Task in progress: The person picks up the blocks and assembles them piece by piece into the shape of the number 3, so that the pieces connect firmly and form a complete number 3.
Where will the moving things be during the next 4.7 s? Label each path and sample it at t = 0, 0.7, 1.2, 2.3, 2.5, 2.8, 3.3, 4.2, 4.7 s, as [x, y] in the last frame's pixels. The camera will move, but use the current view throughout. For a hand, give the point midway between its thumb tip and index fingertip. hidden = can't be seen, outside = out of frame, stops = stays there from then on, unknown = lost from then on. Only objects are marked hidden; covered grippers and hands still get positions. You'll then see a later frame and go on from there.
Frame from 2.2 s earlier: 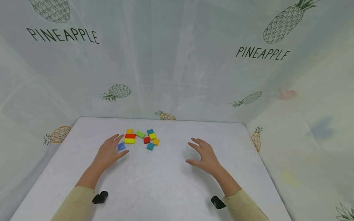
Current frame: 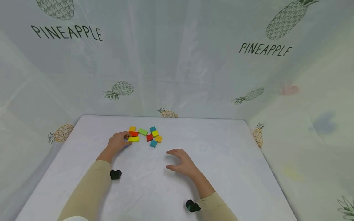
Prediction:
yellow rectangular block: [133, 139] [133, 138] [137, 137] [163, 150] [168, 154] [170, 159] [170, 163] stops
left hand: [129, 141] [128, 140] [132, 140] [159, 153] [164, 157] [166, 163] [167, 166] [167, 167] [166, 164]
right hand: [166, 161] [166, 161] [170, 155] [180, 158] [182, 160] [183, 162] [181, 165] stops

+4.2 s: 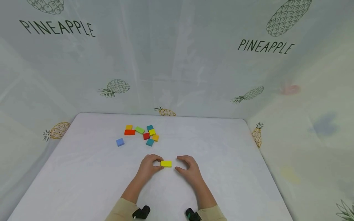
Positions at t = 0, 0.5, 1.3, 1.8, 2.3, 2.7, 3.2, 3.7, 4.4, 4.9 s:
teal square block: [150, 142] [150, 142] [150, 142] [150, 142] [150, 142] [149, 144] [150, 146] [158, 149] [172, 151] [175, 158]
left hand: [163, 166] [162, 164] [145, 154] [140, 154] [139, 155] [138, 155] [140, 156] [148, 157] [158, 161] [160, 165]
right hand: [176, 165] [175, 163] [159, 149] [153, 147] [151, 144] [149, 146] [150, 148] [158, 150] [172, 154] [177, 160]

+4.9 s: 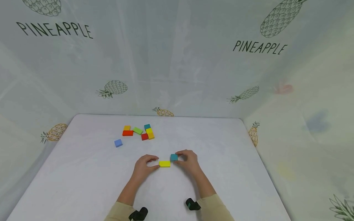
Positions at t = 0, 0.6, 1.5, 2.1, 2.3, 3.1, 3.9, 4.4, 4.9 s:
right hand: [175, 160] [175, 165] [175, 166] [174, 167] [175, 167] [165, 152] [151, 137] stops

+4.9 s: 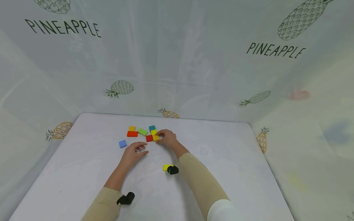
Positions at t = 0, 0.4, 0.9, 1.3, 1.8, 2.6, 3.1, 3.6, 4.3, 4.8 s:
orange square block: [156, 138] [156, 138] [160, 141] [166, 143] [173, 148] [182, 157] [182, 159] [183, 160] stops
left hand: [147, 150] [147, 150] [150, 151] [156, 155] [162, 162] [165, 169] stops
right hand: [156, 139] [156, 140] [159, 141] [166, 144] [174, 150] [182, 159] [184, 161] [184, 163] stops

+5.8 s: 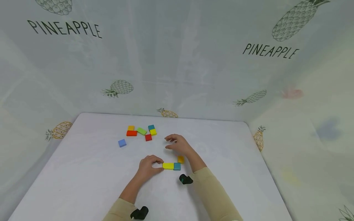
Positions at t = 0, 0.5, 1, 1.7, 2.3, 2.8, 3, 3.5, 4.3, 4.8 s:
yellow square block: [153, 132] [153, 132] [153, 132] [154, 134] [157, 135] [163, 136] [166, 138] [173, 142] [183, 149] [185, 159]
right hand: [165, 144] [159, 137] [155, 135] [155, 135] [158, 136] [165, 137] [167, 139] [174, 142] [185, 151] [187, 161]

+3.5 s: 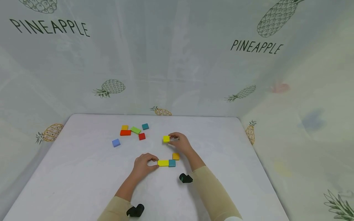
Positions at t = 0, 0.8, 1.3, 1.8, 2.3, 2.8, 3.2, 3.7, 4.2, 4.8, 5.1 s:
yellow square block: [166, 139] [176, 146] [179, 155] [178, 162] [177, 167] stops
right hand: [168, 140] [179, 148] [181, 157] [181, 164] [180, 170] stops

